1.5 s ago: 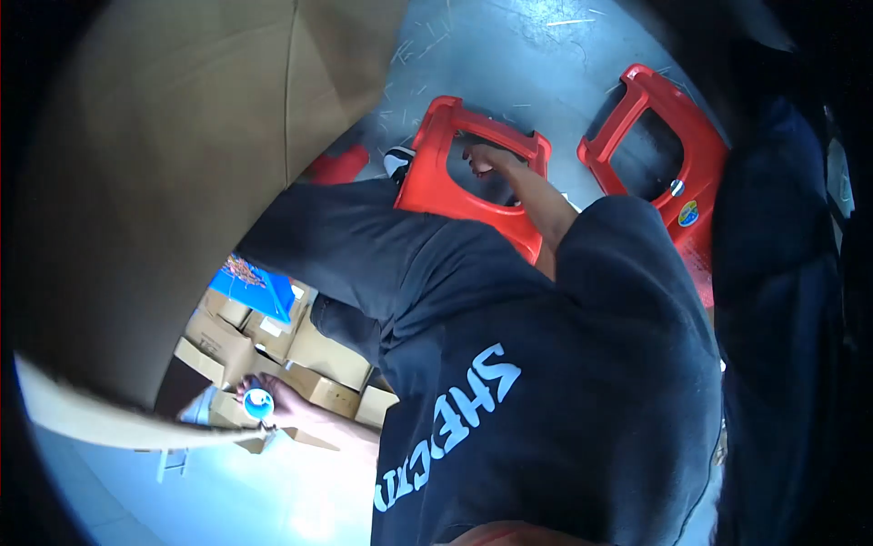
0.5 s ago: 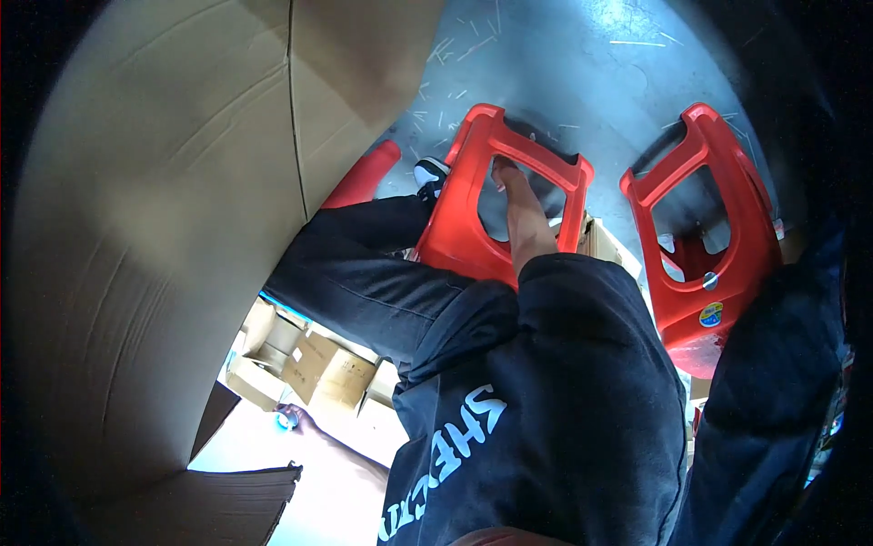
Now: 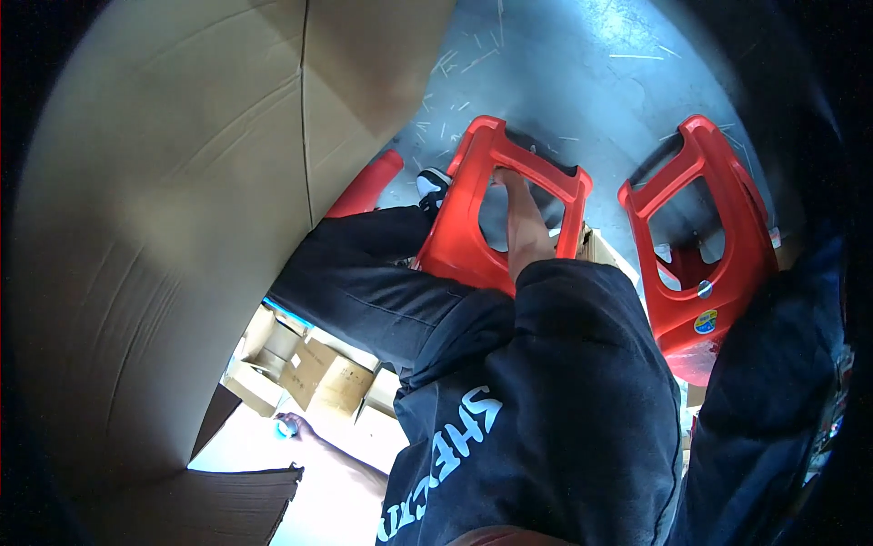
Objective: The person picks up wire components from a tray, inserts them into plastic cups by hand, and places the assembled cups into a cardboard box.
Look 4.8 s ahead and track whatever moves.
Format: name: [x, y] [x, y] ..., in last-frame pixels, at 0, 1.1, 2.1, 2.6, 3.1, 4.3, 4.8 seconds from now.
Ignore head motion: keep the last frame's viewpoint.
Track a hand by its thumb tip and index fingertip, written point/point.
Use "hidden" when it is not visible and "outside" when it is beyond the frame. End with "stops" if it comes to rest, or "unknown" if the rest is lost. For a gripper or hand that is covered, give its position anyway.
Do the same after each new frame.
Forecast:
light blue plastic cup: [285, 427] [292, 418] [361, 318] [364, 314] [348, 350] [307, 377] [305, 376]
left hand: [308, 421]/[307, 414] [313, 413]/[312, 407] [342, 319]/[347, 312] [351, 313]/[352, 308] [334, 347]/[335, 340] [307, 380]/[294, 376] [305, 379]/[292, 375]
right hand: [472, 165]/[468, 163] [496, 179]/[492, 174] [348, 367]/[335, 362] [268, 277]/[260, 275] [275, 285]/[272, 277] [293, 407]/[285, 409] [295, 392]/[288, 394]

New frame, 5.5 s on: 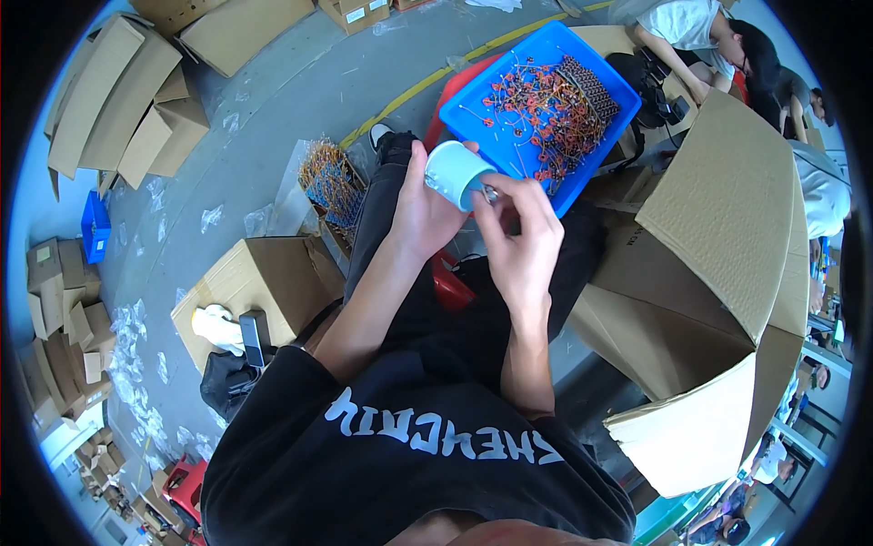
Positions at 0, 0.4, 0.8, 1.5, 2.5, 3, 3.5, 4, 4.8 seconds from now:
light blue plastic cup: [457, 175] [462, 168] [464, 161] [450, 187] [441, 194] [439, 187] [443, 183] [432, 182] [437, 187]
wired circuit component: [488, 192] [489, 178] [487, 182] [465, 205] [450, 202] [456, 193] [463, 182] [458, 182] [455, 191]
left hand: [420, 145]/[472, 142] [411, 144]/[463, 132] [422, 140]/[469, 124] [422, 145]/[471, 155] [420, 152]/[463, 157] [420, 148]/[464, 152] [423, 150]/[473, 156] [422, 154]/[453, 160] [413, 147]/[464, 153]
right hand: [481, 201]/[491, 185] [479, 192]/[494, 173] [475, 195]/[495, 173] [473, 218]/[477, 194] [457, 223]/[468, 203] [467, 204]/[475, 178] [477, 195]/[481, 183] [472, 190]/[474, 176] [459, 205]/[476, 182]

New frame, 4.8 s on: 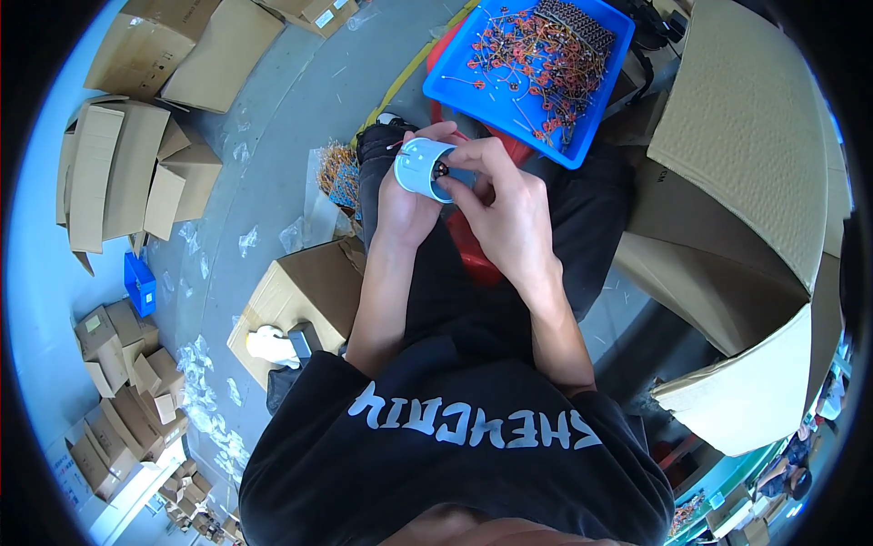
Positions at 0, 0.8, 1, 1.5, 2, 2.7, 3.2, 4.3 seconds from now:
light blue plastic cup: [430, 169] [432, 164] [438, 160] [469, 164] [469, 159] [487, 158] [476, 171] [460, 173]
wired circuit component: [441, 171] [440, 168] [439, 161] hidden hidden [486, 161] hidden [463, 182]
left hand: [393, 136]/[448, 126] [417, 141]/[456, 143] [421, 137]/[460, 134] [435, 146]/[452, 139] [470, 159]/[457, 130] [486, 174]/[462, 139] [462, 185]/[454, 175] [475, 188]/[441, 145]
right hand: [450, 184]/[459, 156] [456, 187]/[451, 176] [480, 182]/[496, 147] [463, 178]/[476, 134] [482, 163]/[486, 132] [491, 182]/[506, 129] [474, 197]/[492, 145] [469, 203]/[483, 142]

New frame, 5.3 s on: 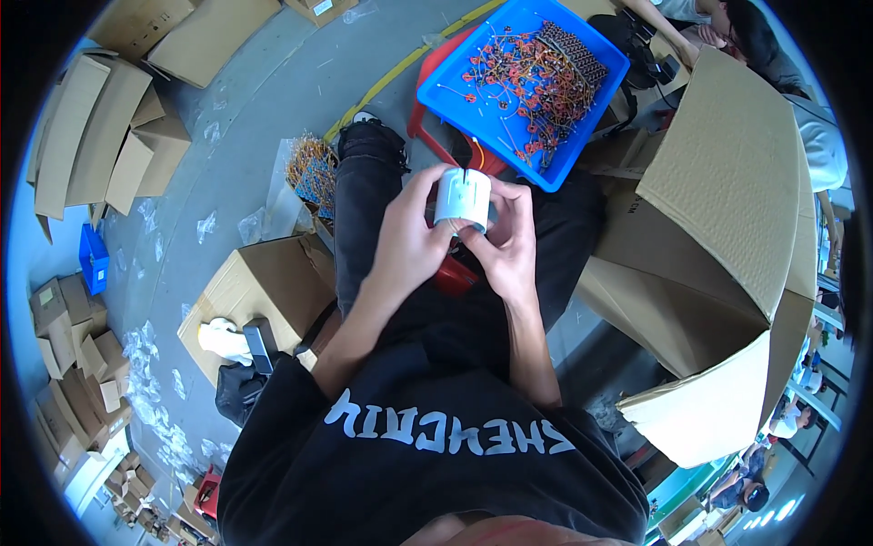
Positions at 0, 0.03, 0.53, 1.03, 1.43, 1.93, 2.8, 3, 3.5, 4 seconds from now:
light blue plastic cup: [462, 199] [464, 204] [473, 245] [538, 382] [686, 484] hidden hidden hidden hidden hidden
wired circuit component: [476, 153] [478, 155] [460, 200] [490, 413] [685, 484] hidden hidden hidden hidden hidden
left hand: [467, 219]/[451, 166] [464, 222]/[451, 168] [463, 219]/[469, 214] [425, 437]/[473, 420] [545, 353]/[554, 321] [459, 190]/[458, 194] [356, 158]/[331, 132] [360, 159]/[338, 132] [391, 169]/[353, 140] [457, 185]/[459, 167]
right hand: [461, 231]/[486, 184] [461, 235]/[485, 188] [469, 258]/[485, 221] [546, 369]/[582, 345] [681, 482]/[680, 490] [688, 462]/[678, 466] [724, 482]/[716, 486] [777, 386]/[779, 377] [693, 324]/[685, 310] [737, 382]/[733, 351]

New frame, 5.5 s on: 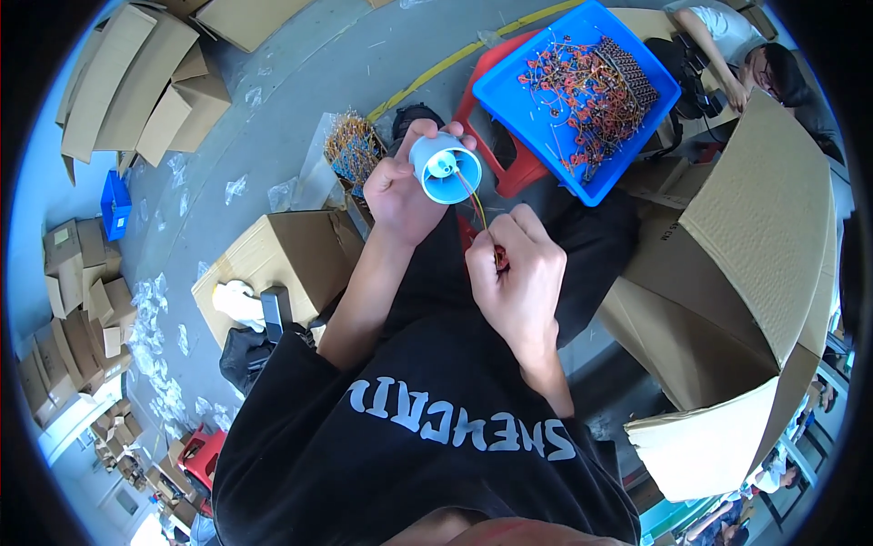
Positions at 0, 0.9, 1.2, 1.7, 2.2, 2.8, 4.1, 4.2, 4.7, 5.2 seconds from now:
light blue plastic cup: [446, 168] [448, 179] [446, 177] [448, 168] [456, 178] [455, 174] [442, 184] [448, 190] [454, 188] [461, 186]
wired circuit component: [495, 250] [475, 246] [476, 244] [464, 231] [486, 198] [483, 182] [477, 184] [381, 163] [483, 192] [468, 187]
left hand: [402, 163]/[433, 131] [410, 141]/[432, 145] [409, 147]/[441, 126] [407, 142]/[455, 124] [417, 145]/[468, 129] [415, 136]/[459, 122] [399, 144]/[463, 153] [400, 150]/[464, 160] [416, 151]/[475, 163] [436, 141]/[480, 142]
right hand: [488, 239]/[494, 248] [471, 234]/[479, 241] [471, 232]/[479, 238] [457, 215]/[468, 221] [475, 200]/[497, 188] [483, 197]/[500, 174] [473, 209]/[480, 194] [475, 215]/[482, 202] [474, 219]/[486, 202] [476, 219]/[499, 189]

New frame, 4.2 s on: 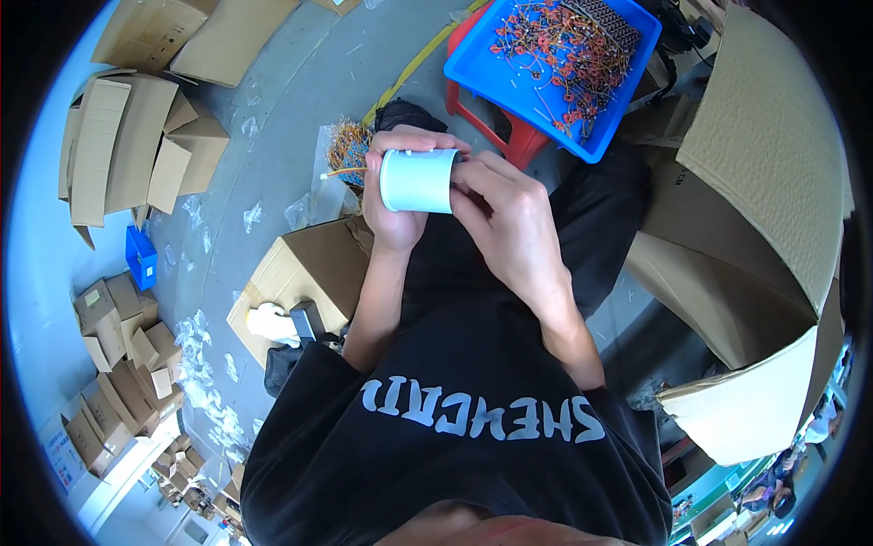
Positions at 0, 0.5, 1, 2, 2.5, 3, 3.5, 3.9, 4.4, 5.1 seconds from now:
light blue plastic cup: [417, 180] [424, 178] [436, 172] [439, 187] [425, 193] [422, 190] [413, 102] [439, 122] [451, 121] [449, 128]
wired circuit component: [346, 171] [454, 174] [435, 173] [384, 149] [435, 201] [437, 204] [423, 106] [441, 126] [451, 123] [448, 129]
left hand: [361, 154]/[427, 147] [377, 150]/[439, 147] [402, 134]/[441, 125] [401, 151]/[447, 162] [388, 158]/[442, 140] [383, 160]/[437, 140] [387, 127]/[400, 107] [459, 132]/[423, 96] [466, 126]/[437, 92] [457, 138]/[439, 108]
right hand: [453, 199]/[455, 184] [452, 203]/[460, 183] [452, 203]/[464, 168] [462, 204]/[463, 188] [444, 232]/[450, 189] [425, 236]/[438, 194] [431, 133]/[429, 95] [451, 155]/[450, 114] [460, 155]/[455, 96] [460, 164]/[435, 115]

